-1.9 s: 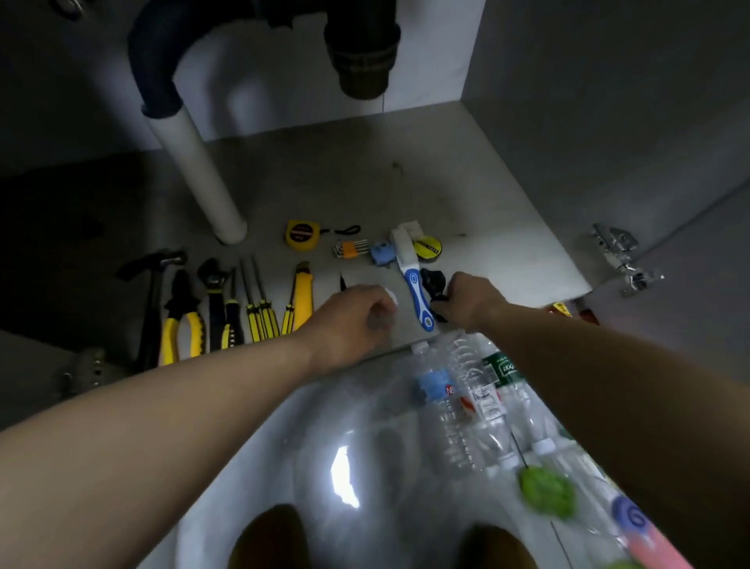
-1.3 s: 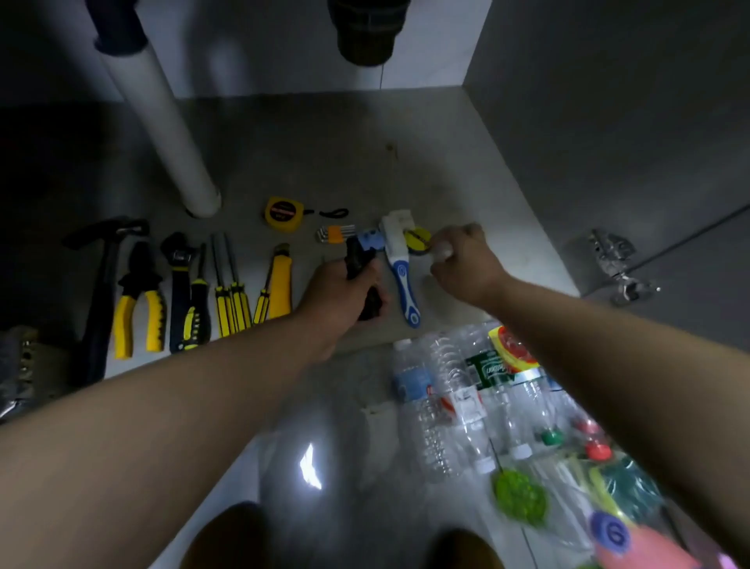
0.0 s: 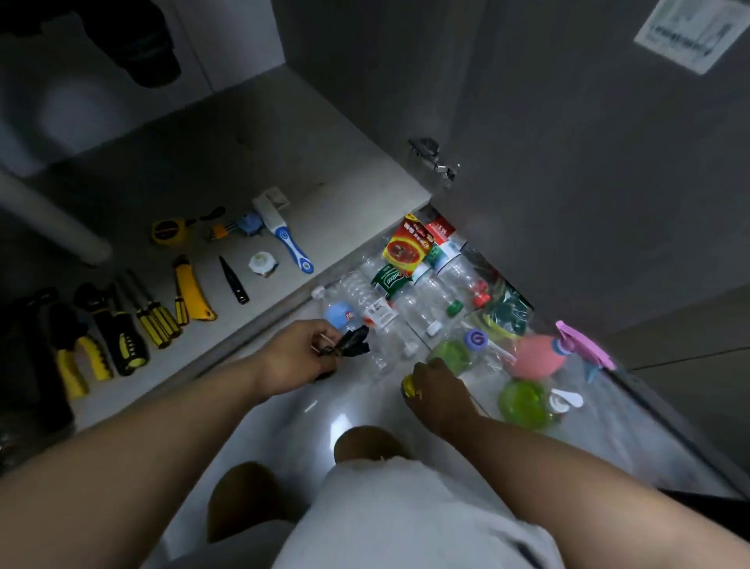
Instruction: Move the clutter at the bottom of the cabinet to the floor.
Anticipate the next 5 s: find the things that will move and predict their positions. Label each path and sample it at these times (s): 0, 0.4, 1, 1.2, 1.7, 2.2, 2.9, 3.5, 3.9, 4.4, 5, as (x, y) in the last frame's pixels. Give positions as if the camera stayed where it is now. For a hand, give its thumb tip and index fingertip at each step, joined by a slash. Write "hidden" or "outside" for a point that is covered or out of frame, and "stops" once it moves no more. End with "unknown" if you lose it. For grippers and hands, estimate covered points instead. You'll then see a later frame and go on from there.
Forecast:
black plastic parts: (350, 343) (381, 374) (408, 395) (393, 398) (473, 393) stops
yellow-labelled tape roll: (410, 387) (402, 372) stops
blue and white scrub brush: (282, 231) (282, 231) (282, 231) (282, 231) (282, 231) (282, 231) (273, 226) (308, 344) (289, 338) (262, 338) (262, 338)
white plastic fitting: (262, 263) (262, 263) (262, 263) (262, 263) (262, 263) (262, 263) (267, 262) (243, 270) (235, 281) (231, 285) (269, 365)
blue plastic fitting: (250, 223) (250, 223) (250, 223) (250, 223) (250, 223) (250, 223) (250, 223) (250, 223) (250, 223) (246, 224) (307, 342)
left hand: (332, 364)/(341, 353) (367, 396)/(368, 386) (396, 399)/(403, 384) (362, 389)/(372, 385) (371, 390)/(385, 380) (297, 306)/(306, 294) (261, 279)/(272, 247) (255, 282)/(243, 264) (233, 294)/(239, 274) (244, 293)/(227, 272) (267, 371)/(271, 352)
right hand: (407, 389)/(417, 382) (415, 405)/(404, 384) (431, 418)/(437, 410) (414, 416)/(404, 386) (464, 410)/(480, 386) (383, 387)/(380, 392) (289, 262)/(299, 241) (322, 383)/(333, 367) (305, 348)/(312, 339) (245, 224)/(244, 220) (299, 347)/(305, 342)

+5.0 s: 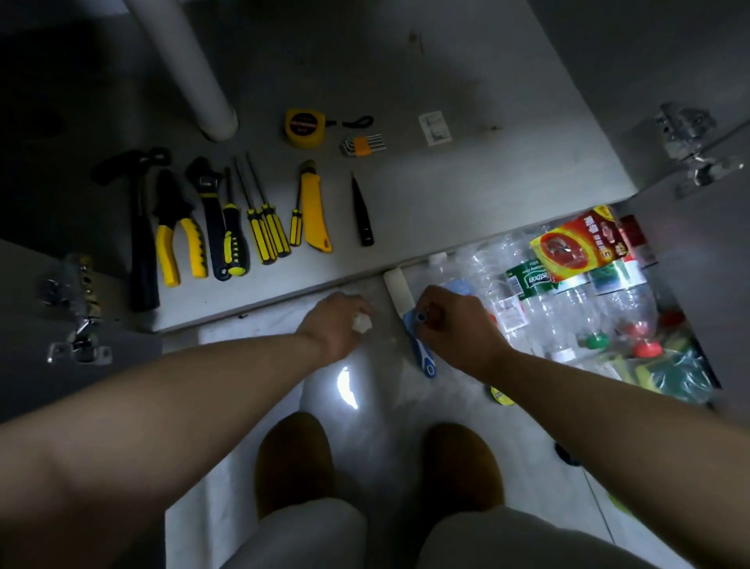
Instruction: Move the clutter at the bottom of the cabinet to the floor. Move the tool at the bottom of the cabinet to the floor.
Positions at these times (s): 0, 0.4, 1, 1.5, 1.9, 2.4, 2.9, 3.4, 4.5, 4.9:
blue and white scrub brush: (409, 319) (409, 319) (409, 319) (408, 324) (454, 355) (548, 467) (558, 479) (553, 472) stops
white plastic fitting: (362, 321) (370, 303) (372, 302) (373, 305) (407, 285) (416, 279) stops
blue plastic fitting: (420, 317) (397, 349) (397, 360) (415, 349) (415, 349) (415, 349) (427, 351) (429, 333) (436, 332) (436, 332)
left hand: (361, 330)/(369, 309) (373, 315)/(373, 297) (384, 358)/(369, 290) (395, 346)/(381, 291) (423, 332)/(413, 279) (438, 349)/(447, 338) (453, 381)/(456, 354) (444, 356)/(422, 290) (311, 162)/(311, 100) (314, 157)/(292, 124)
right hand: (415, 322)/(423, 319) (397, 350)/(398, 344) (408, 366)/(403, 335) (408, 362)/(421, 321) (454, 380)/(452, 375) (545, 502)/(555, 491) (583, 526)/(586, 491) (476, 431)/(472, 431) (370, 193)/(354, 145) (373, 165)/(378, 141)

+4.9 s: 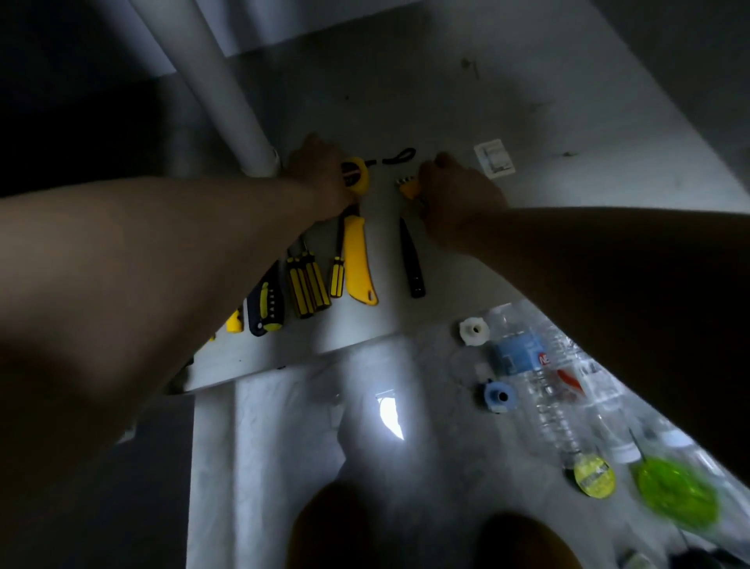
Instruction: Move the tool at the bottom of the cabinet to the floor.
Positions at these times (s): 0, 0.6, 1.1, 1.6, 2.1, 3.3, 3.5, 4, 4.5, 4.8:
yellow tape measure: (354, 176) (366, 255) (385, 410) (360, 359) stops
hex key set in orange holder: (409, 187) (435, 222) (483, 349) (427, 359) (418, 345) stops
yellow utility knife: (357, 258) (357, 258) (357, 258) (357, 258) (357, 258) (428, 341) (427, 417) (413, 419) (451, 413) (445, 414)
black tester pen: (411, 258) (411, 258) (411, 258) (411, 258) (411, 258) (469, 428) (467, 404) (461, 385) (458, 384) (453, 373)
left hand: (358, 198)/(336, 165) (388, 293)/(365, 254) (400, 443)/(385, 401) (361, 381)/(351, 351) (364, 394)/(363, 388) (427, 362)/(422, 335) (430, 427)/(425, 414) (421, 425)/(409, 416) (429, 438)/(429, 405) (421, 440)/(431, 400)
right hand: (423, 205)/(429, 179) (439, 241)/(436, 197) (475, 346)/(492, 358) (439, 351)/(436, 356) (421, 378)/(417, 373) (473, 418)/(467, 419) (469, 395)/(476, 395) (473, 362)/(472, 353) (467, 378)/(462, 383) (460, 406)/(453, 397)

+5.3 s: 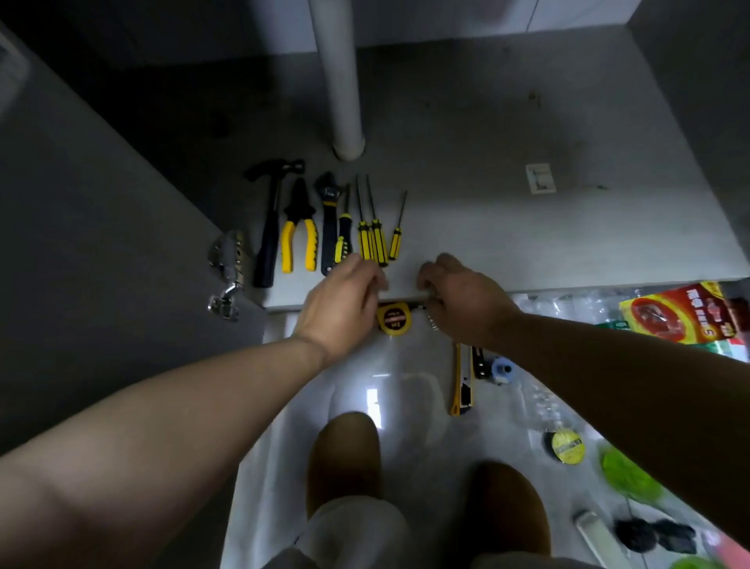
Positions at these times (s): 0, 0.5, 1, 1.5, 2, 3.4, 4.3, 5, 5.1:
large black and yellow screwdriver: (343, 232) (349, 231) (375, 289) (329, 372) hidden (296, 385) stops
small yellow screwdriver: (397, 235) (402, 224) (445, 323) (405, 352) (390, 393) (390, 386) stops
yellow-handled pliers: (299, 225) (299, 225) (299, 225) (299, 225) (299, 225) (351, 379) (343, 379) stops
long yellow screwdriver: (377, 231) (377, 231) (377, 231) (377, 231) (377, 231) (424, 405) (406, 378) stops
long yellow screwdriver: (363, 232) (363, 232) (363, 232) (363, 232) (363, 232) (363, 232) (363, 232) (406, 266) (412, 281)
black claw hammer: (271, 217) (271, 217) (271, 217) (271, 217) (271, 217) (271, 217) (271, 217) (289, 225) (296, 232)
left hand: (369, 289)/(382, 280) (360, 256)/(342, 228) (377, 332)/(376, 311) (340, 402)/(332, 387) (335, 328)/(335, 321) (374, 420)/(345, 380) (315, 264)/(305, 229) (299, 252)/(286, 254) (300, 256)/(289, 264)
right hand: (430, 296)/(423, 283) (407, 259)/(407, 244) (459, 349)/(449, 357) (415, 394)/(416, 388) (379, 367)/(374, 371) (433, 428)/(442, 429) (387, 290)/(375, 267) (415, 285)/(419, 253) (419, 297)/(423, 271)

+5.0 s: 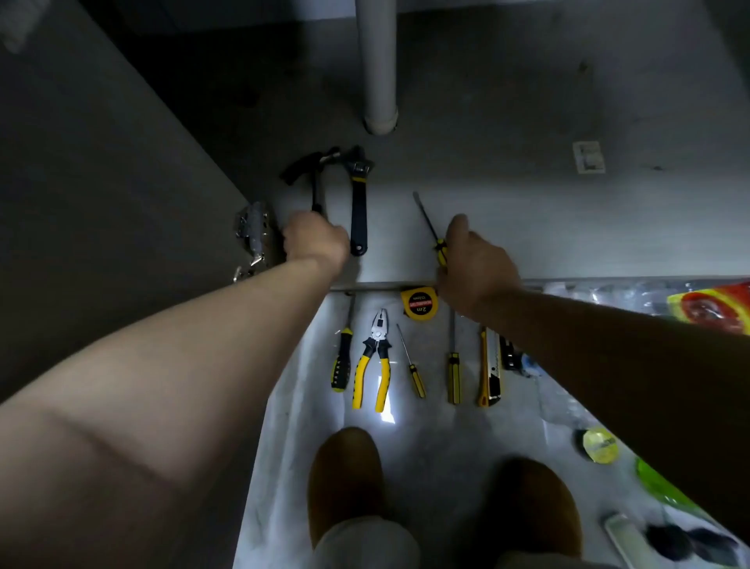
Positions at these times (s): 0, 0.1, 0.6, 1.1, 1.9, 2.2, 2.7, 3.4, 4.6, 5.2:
large black and yellow screwdriver: (342, 354) (342, 354) (342, 354) (342, 354) (296, 333) (310, 326) (340, 317) (336, 364) stops
long yellow screwdriver: (454, 364) (454, 364) (454, 364) (454, 364) (454, 364) (454, 364) (471, 355) (473, 362) stops
long yellow screwdriver: (438, 246) (445, 263) (410, 369) (335, 356) (349, 325) (344, 331) (343, 312) (345, 365) stops
black claw hammer: (315, 199) (323, 207) (396, 350) (395, 352) (439, 389) (440, 389) (445, 399) stops
black adjustable wrench: (359, 201) (359, 201) (359, 201) (359, 201) (359, 201) (359, 201) (359, 201) (398, 229) (467, 406) (489, 419)
left hand: (325, 228)/(311, 230) (327, 232)/(315, 240) (383, 375)/(372, 377) (387, 379)/(386, 381) (354, 350)/(343, 317) (343, 341)/(321, 323) (369, 349)/(352, 331) (409, 244)/(397, 253) (415, 422)/(444, 379) (528, 367)/(533, 359)
right hand: (447, 267)/(453, 233) (452, 280)/(457, 252) (414, 391)/(418, 368) (381, 368)/(377, 369) (421, 398)/(435, 379) (440, 401)/(440, 364) (454, 394)/(464, 355) (484, 311)/(481, 313) (469, 421)/(463, 417) (589, 383)/(604, 361)

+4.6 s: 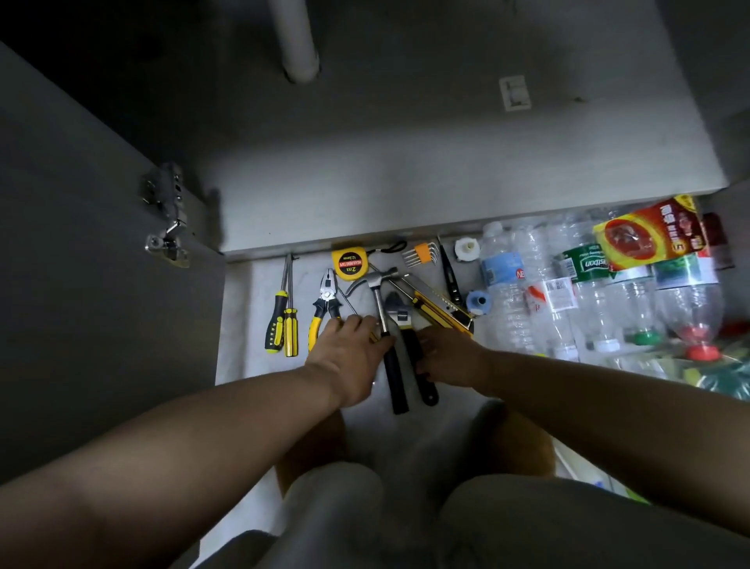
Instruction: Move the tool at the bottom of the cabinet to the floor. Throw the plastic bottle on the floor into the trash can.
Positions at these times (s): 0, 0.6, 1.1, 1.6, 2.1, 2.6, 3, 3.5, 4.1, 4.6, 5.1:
black adjustable wrench: (412, 348) (431, 357) (431, 357) (431, 357) (431, 357) (431, 357) hidden hidden hidden hidden hidden
plastic bottle with blue label: (506, 287) (506, 287) (506, 287) (493, 293) (505, 243) outside outside outside outside hidden outside
plastic bottle with red and white label: (551, 294) (551, 294) (551, 294) (549, 292) (570, 281) outside hidden outside outside outside outside
left hand: (369, 372)/(394, 328) (462, 304)/(469, 297) (494, 302)/(466, 313) (540, 301)/(523, 262) (558, 265)/(546, 221) unknown
right hand: (417, 363)/(413, 361) (523, 313)/(536, 292) (497, 316)/(532, 300) (542, 312)/(584, 279) (553, 285)/(589, 299) outside unknown

